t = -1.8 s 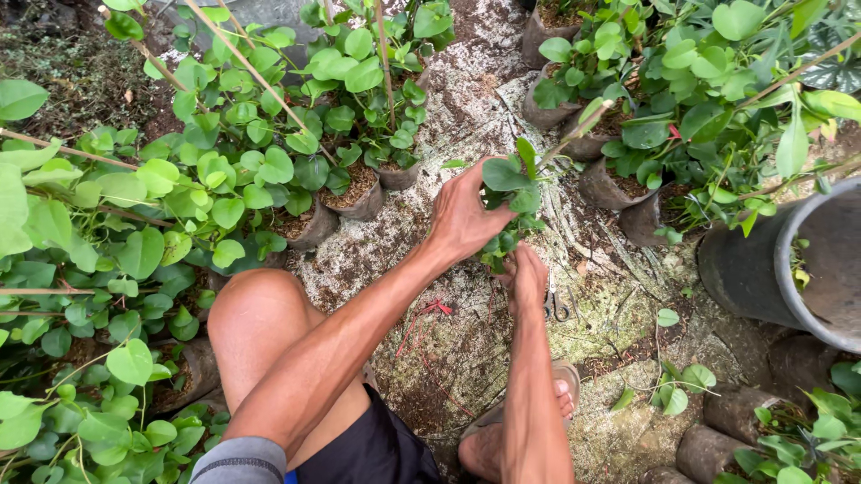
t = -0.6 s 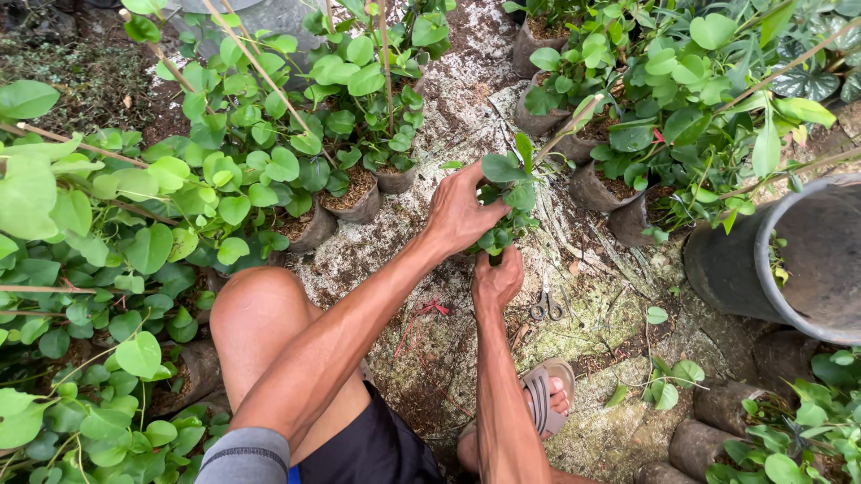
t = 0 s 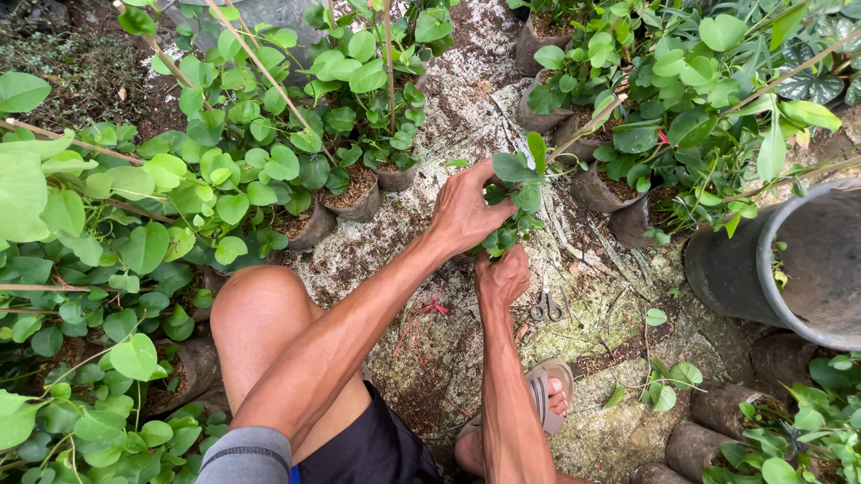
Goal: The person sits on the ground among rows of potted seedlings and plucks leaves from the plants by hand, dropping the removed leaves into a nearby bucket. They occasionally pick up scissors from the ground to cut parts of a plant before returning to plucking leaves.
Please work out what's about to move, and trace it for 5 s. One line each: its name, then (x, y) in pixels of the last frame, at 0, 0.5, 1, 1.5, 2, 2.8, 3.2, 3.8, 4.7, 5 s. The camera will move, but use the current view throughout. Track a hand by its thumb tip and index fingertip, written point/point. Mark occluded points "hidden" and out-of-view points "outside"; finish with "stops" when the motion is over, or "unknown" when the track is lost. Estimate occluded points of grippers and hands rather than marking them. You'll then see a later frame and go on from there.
staked seedling in a polybag, dark leaves: (511, 215) (515, 215) (511, 215) (499, 210) (500, 218) (516, 193) (541, 148) (513, 53) (520, 8) outside
left hand: (514, 205)/(517, 165) (511, 207)/(515, 171) (513, 207)/(517, 169) (520, 205)/(526, 180) (519, 209)/(528, 187) (533, 176)/(529, 144) (568, 31)/(553, 4) outside outside outside
right hand: (492, 252)/(500, 249) (488, 251)/(502, 248) (499, 255)/(501, 255) (857, 310)/(816, 269) (495, 255)/(510, 241) (508, 225)/(506, 213) (561, 183)/(547, 173) (511, 74)/(509, 64) outside outside

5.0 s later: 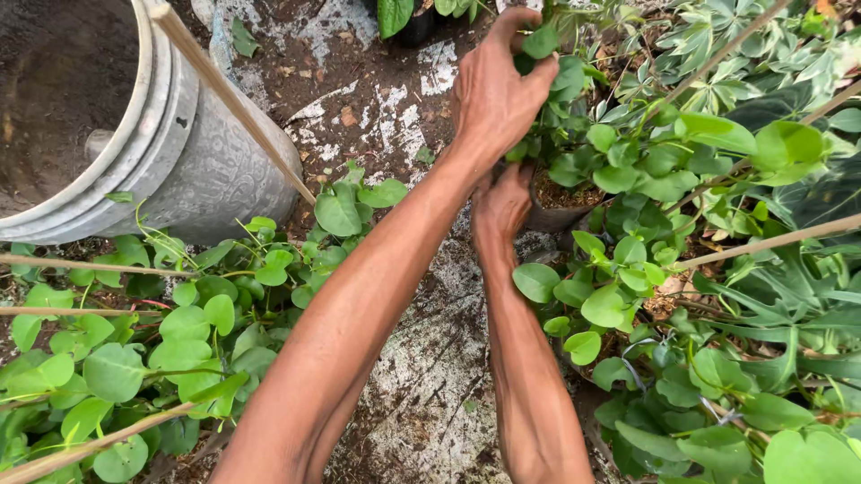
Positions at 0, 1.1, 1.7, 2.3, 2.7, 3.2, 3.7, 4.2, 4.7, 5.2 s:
staked seedling in a polybag, dark leaves: (541, 124) (495, 156) stops
staked seedling in a polybag, round leaves: (350, 222) (350, 222) (350, 222) (350, 222) (350, 222) (350, 222) (350, 222) (350, 222) (350, 222) (369, 230)
left hand: (547, 63)/(538, 21) (497, 271)/(490, 234) outside outside outside outside outside outside outside outside
right hand: (497, 164)/(513, 156) (435, 370)/(441, 360) outside outside outside outside outside outside (364, 348)/(369, 338) (370, 281)/(363, 253)

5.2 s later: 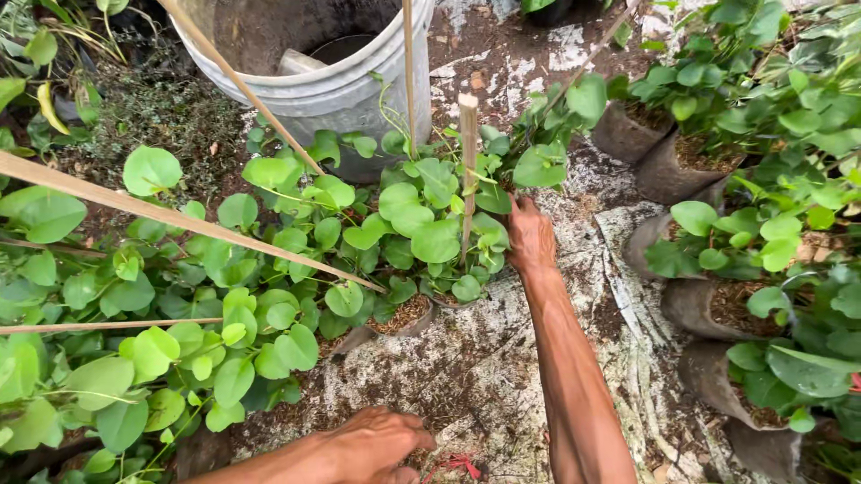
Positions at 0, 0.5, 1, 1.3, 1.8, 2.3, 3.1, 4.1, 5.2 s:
staked seedling in a polybag, round leaves: (533, 164) (573, 296) (615, 362) (637, 381) (586, 358) (577, 377) (556, 365) (539, 360) (539, 360)
left hand: (404, 473)/(428, 440) (488, 410)/(498, 384) (599, 369)/(627, 309) (637, 415)/(679, 377) (612, 374)/(617, 327) (597, 364)/(593, 322) (576, 365)/(567, 332) (492, 371)/(476, 320) (492, 336)/(495, 323)
right hand: (505, 223)/(503, 195) (587, 344)/(589, 339) (590, 388)/(616, 375) (589, 375)/(578, 375) (585, 356)/(584, 346) (612, 409)/(628, 396) (501, 428)/(493, 420) outside outside

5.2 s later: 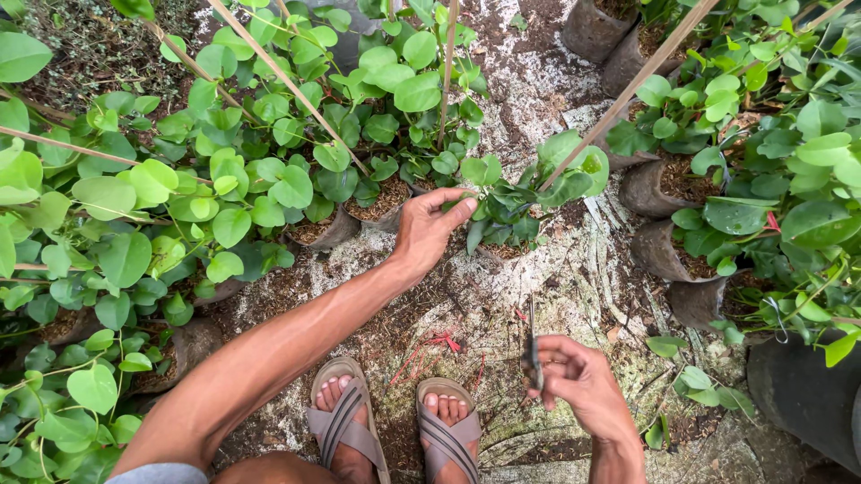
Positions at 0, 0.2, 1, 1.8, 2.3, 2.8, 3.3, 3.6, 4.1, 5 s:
small metal scissors: (533, 350) (507, 310) (494, 254) (500, 249) (505, 323) (508, 282) (515, 274) (517, 265) (527, 253) (533, 230)
single snipped green leaf: (480, 169) (480, 169) (480, 169) (480, 169) (481, 172) (510, 135) (521, 148) (516, 162) (496, 159) (499, 165)
left hand: (471, 208)/(473, 198) (472, 208)/(475, 199) (475, 215)/(478, 206) (473, 217)/(475, 208) (468, 191)/(467, 189) (524, 152)/(531, 132) (542, 158)/(544, 145) (538, 176)/(536, 160) (522, 167)/(518, 155) (517, 174)/(515, 162)
right hand: (544, 380)/(530, 347) (514, 331)/(502, 313) (513, 265)/(505, 252) (510, 262)/(503, 245) (506, 332)/(501, 313) (516, 309)/(504, 281) (516, 298)/(514, 266) (517, 296)/(519, 262) (528, 285)/(522, 253) (544, 254)/(526, 233)

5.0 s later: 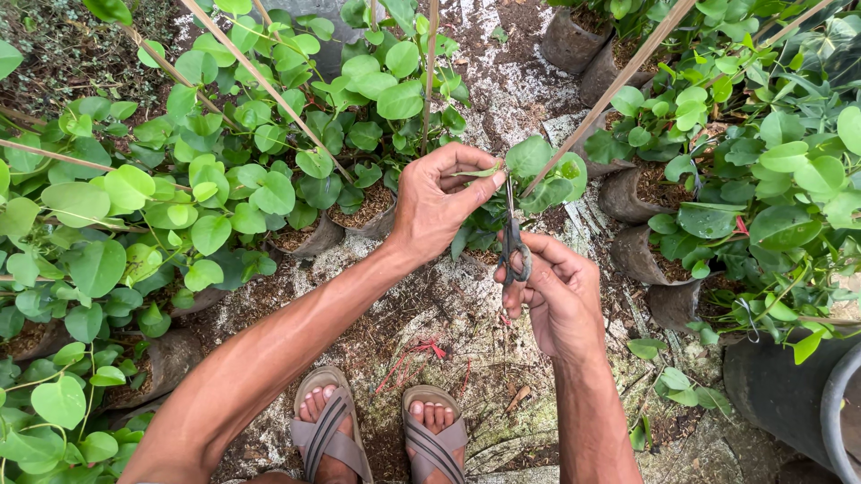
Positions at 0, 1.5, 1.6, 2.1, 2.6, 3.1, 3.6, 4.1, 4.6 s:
small metal scissors: (513, 234) (510, 355) stops
single snipped green leaf: (479, 172) outside outside outside outside hidden hidden hidden hidden
left hand: (497, 181)/(495, 169) outside outside unknown
right hand: (524, 259)/(507, 238) outside unknown

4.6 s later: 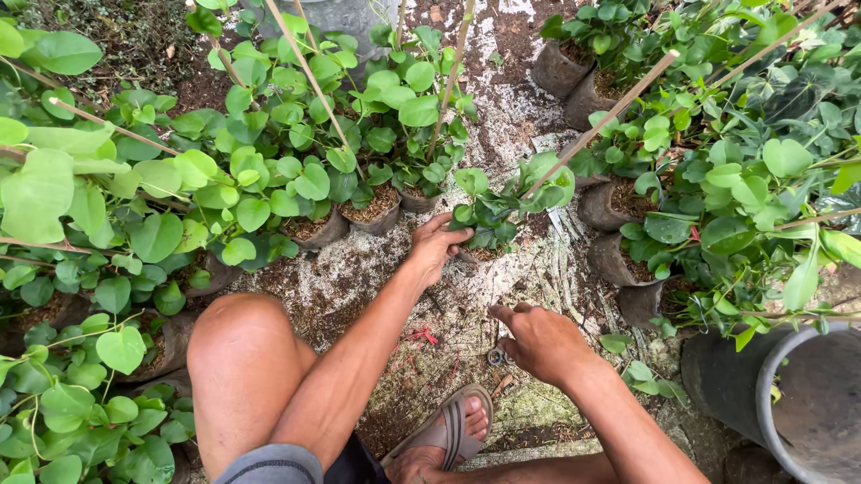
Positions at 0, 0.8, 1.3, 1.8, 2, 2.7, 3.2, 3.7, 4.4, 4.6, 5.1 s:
left hand: (469, 234)/(461, 213) (464, 235)/(454, 225) (475, 230)/(473, 224) (485, 232)/(471, 224) (480, 226)/(476, 219) (463, 231)/(460, 208) (472, 231)/(470, 213) (455, 216)/(461, 212) (454, 219)/(456, 213) (457, 225)/(454, 210) (447, 221)/(452, 211)

